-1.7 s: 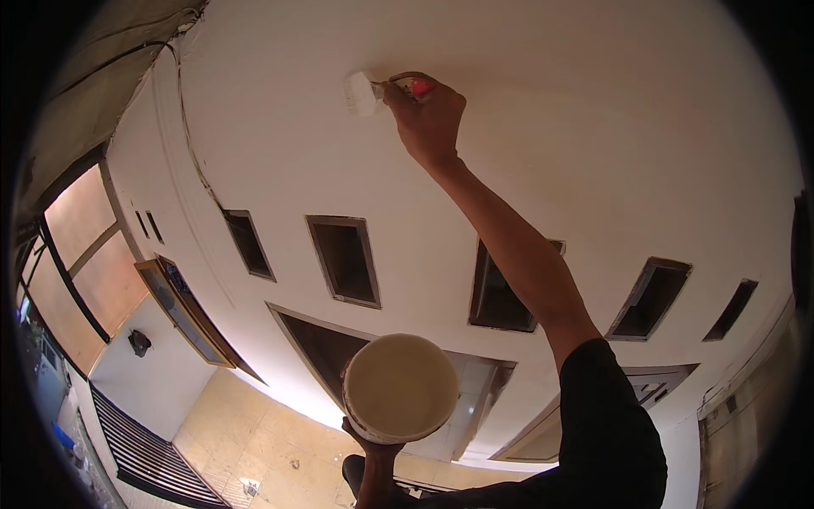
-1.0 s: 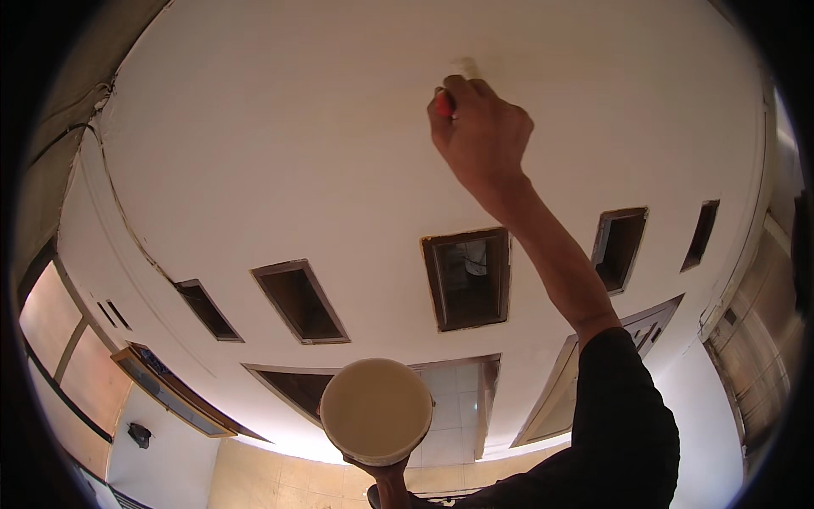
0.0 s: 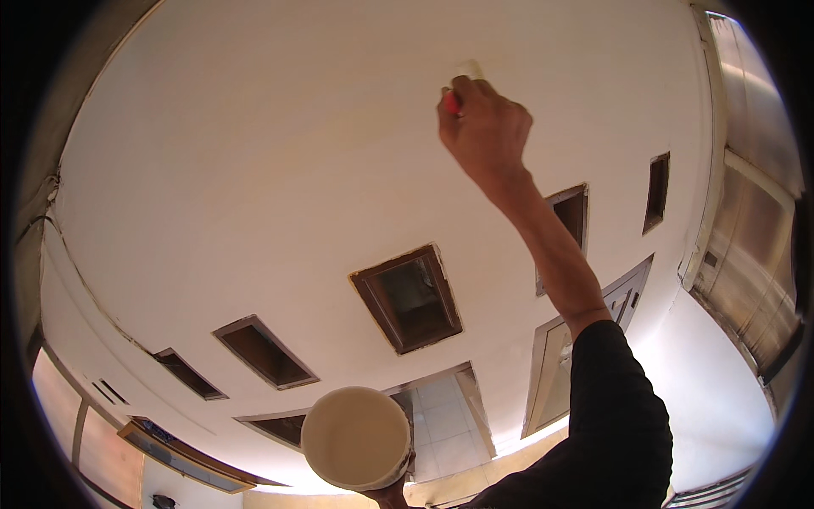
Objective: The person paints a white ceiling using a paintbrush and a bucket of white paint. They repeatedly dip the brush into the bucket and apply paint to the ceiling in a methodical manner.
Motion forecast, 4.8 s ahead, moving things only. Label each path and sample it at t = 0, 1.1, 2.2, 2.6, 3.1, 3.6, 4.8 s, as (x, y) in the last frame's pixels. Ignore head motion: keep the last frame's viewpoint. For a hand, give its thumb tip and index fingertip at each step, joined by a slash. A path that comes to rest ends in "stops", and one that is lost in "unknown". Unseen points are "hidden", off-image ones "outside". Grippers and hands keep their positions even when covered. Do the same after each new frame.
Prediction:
paintbrush with red-tipped handle: (458, 92) (372, 382) (370, 420) (371, 417) (371, 401) (381, 424) (376, 356)
white paint bucket: hidden hidden (398, 439) (392, 436) (387, 432) (379, 426) (374, 431)
right hand: (448, 92)/(457, 94) (383, 380)/(376, 367) (375, 426)/(373, 413) (385, 422)/(377, 412) (387, 408)/(379, 402) (389, 420)/(381, 412) (389, 356)/(381, 346)

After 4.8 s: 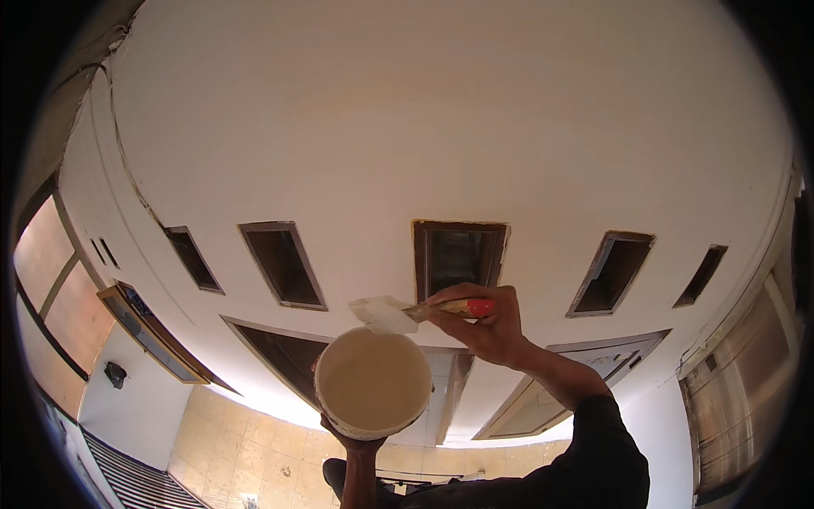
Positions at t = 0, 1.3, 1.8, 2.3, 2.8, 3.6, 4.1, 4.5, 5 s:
paintbrush with red-tipped handle: (420, 312) (368, 126) (630, 152) (467, 141) (375, 360) (369, 379) (387, 371) (376, 362) (391, 380)
white paint bucket: (373, 383) (333, 388) (335, 381) (343, 384) (365, 396) (379, 402) (371, 394) (374, 389) (373, 382)
left hand: (337, 416)/(334, 362) (369, 411)/(335, 382) (323, 385)/(329, 365) (323, 391)/(332, 364) (314, 414)/(329, 388) (311, 432)/(331, 403) (314, 429)/(330, 397) (367, 433)/(334, 400) (364, 414)/(341, 384)
right hand: (434, 317)/(429, 304) (362, 135)/(369, 141) (642, 153)/(644, 155) (460, 153)/(471, 145) (375, 364)/(375, 352) (370, 388)/(371, 374) (397, 385)/(393, 370) (387, 374)/(379, 359) (398, 384)/(395, 370)

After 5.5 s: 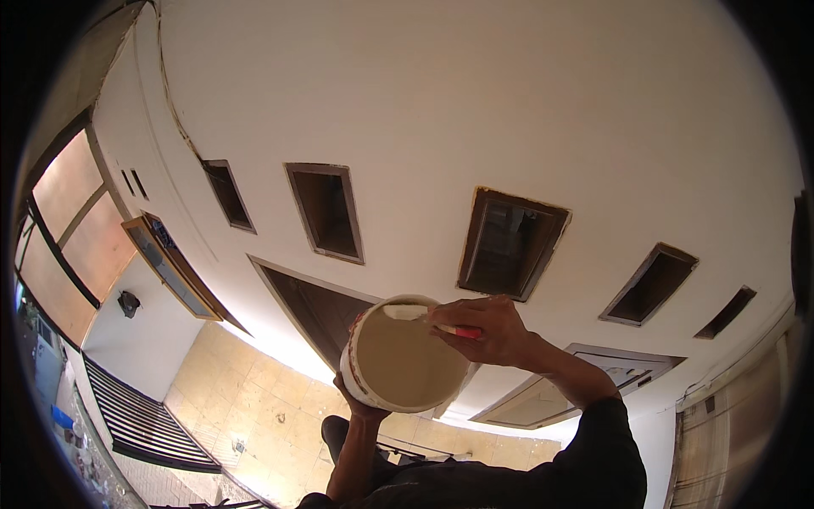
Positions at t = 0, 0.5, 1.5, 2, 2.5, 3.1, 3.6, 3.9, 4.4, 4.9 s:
paintbrush with red-tipped handle: (432, 321) (461, 321) (400, 116) (660, 192) (527, 131) (675, 205) (498, 257) (429, 321) (401, 360) (411, 343)
white paint bucket: (406, 355) (399, 351) (393, 353) (385, 349) (369, 344) (377, 346) (374, 345) (396, 349) (401, 359) (400, 358)
left hand: (372, 376)/(364, 341) (353, 376)/(363, 335) (406, 394)/(351, 361) (353, 366)/(355, 325) (355, 363)/(367, 322) (348, 357)/(378, 328) (346, 353)/(368, 324) (339, 358)/(356, 332) (334, 373)/(347, 348) (335, 375)/(348, 347)
right hand: (438, 334)/(434, 320) (475, 333)/(476, 313) (409, 120)/(417, 111) (658, 198)/(669, 196) (525, 140)/(535, 137) (667, 204)/(674, 203) (506, 273)/(514, 254) (437, 328)/(437, 312) (406, 363)/(401, 352) (414, 353)/(417, 341)

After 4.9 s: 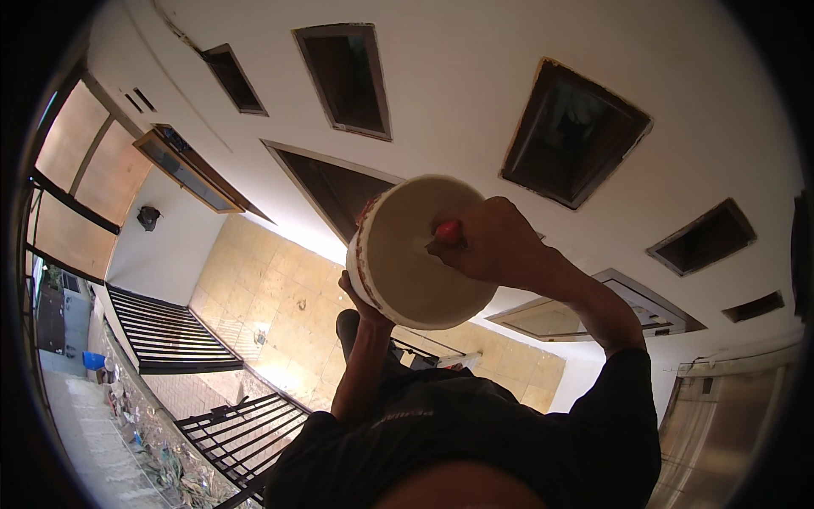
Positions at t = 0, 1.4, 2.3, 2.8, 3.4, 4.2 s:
paintbrush with red-tipped handle: (436, 239) (445, 272) (654, 79) (558, 49) (761, 228) outside
left hand: (347, 273)/(365, 239) (381, 279)/(377, 235) unknown
right hand: (440, 252)/(444, 237) (464, 272)/(461, 255) (665, 93)/(677, 92) (535, 62)/(555, 53) (761, 236)/(767, 241) (504, 6)/outside

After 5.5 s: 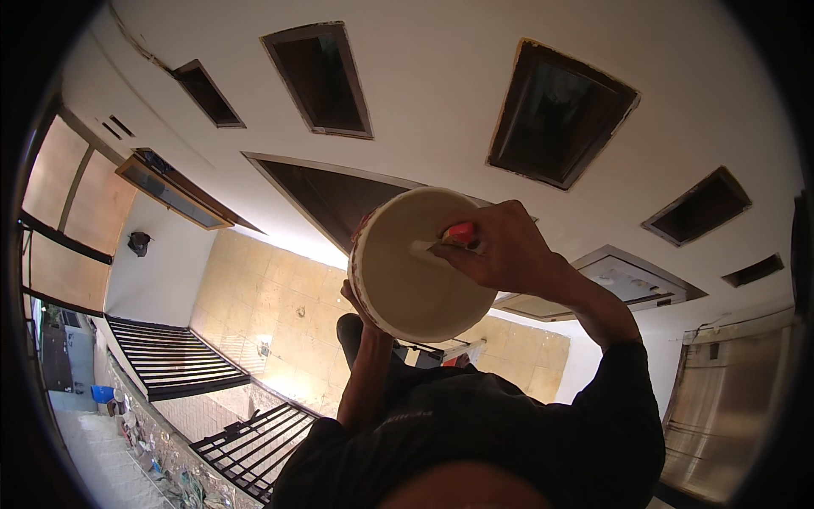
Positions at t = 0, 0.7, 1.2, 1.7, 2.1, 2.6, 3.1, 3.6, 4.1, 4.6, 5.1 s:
paintbrush with red-tipped handle: (440, 244) (432, 253) (441, 259) (450, 261) (447, 260) (433, 269) (418, 262) (414, 285) (437, 277) (413, 286) (416, 283)
right hand: (442, 254)/(444, 232) (433, 263)/(434, 249) (443, 269)/(447, 259) (446, 268)/(454, 257) (443, 270)/(452, 259) (429, 280)/(443, 268) (411, 273)/(422, 265) (410, 282)/(415, 263) (436, 286)/(443, 277) (418, 285)/(425, 273) (420, 285)/(427, 272)

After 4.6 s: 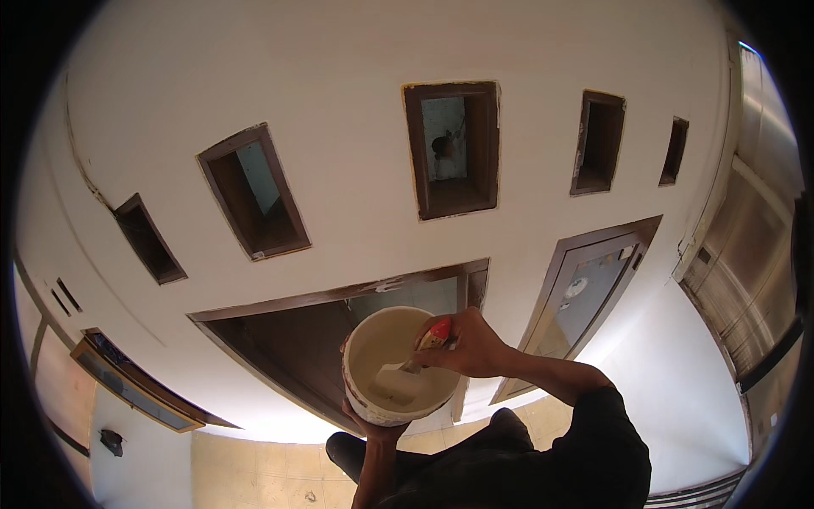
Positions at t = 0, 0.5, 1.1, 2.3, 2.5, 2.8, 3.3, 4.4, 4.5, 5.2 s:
paintbrush with red-tipped handle: (413, 363) (415, 361) (438, 351) (413, 385) (406, 363) (423, 328) (411, 382) (419, 378) (418, 378) (444, 325)
left hand: (356, 397)/(370, 368) (355, 404)/(371, 374) (368, 399)/(357, 364) (384, 412)/(350, 373) unknown
right hand: (418, 357)/(419, 345) (420, 359)/(419, 346) (454, 355)/(452, 339) (423, 380)/(417, 365) (417, 362)/(415, 348) (436, 333)/(432, 318) (423, 375)/(419, 364) (433, 370)/(430, 357) (431, 370)/(427, 357) (454, 334)/(453, 318)

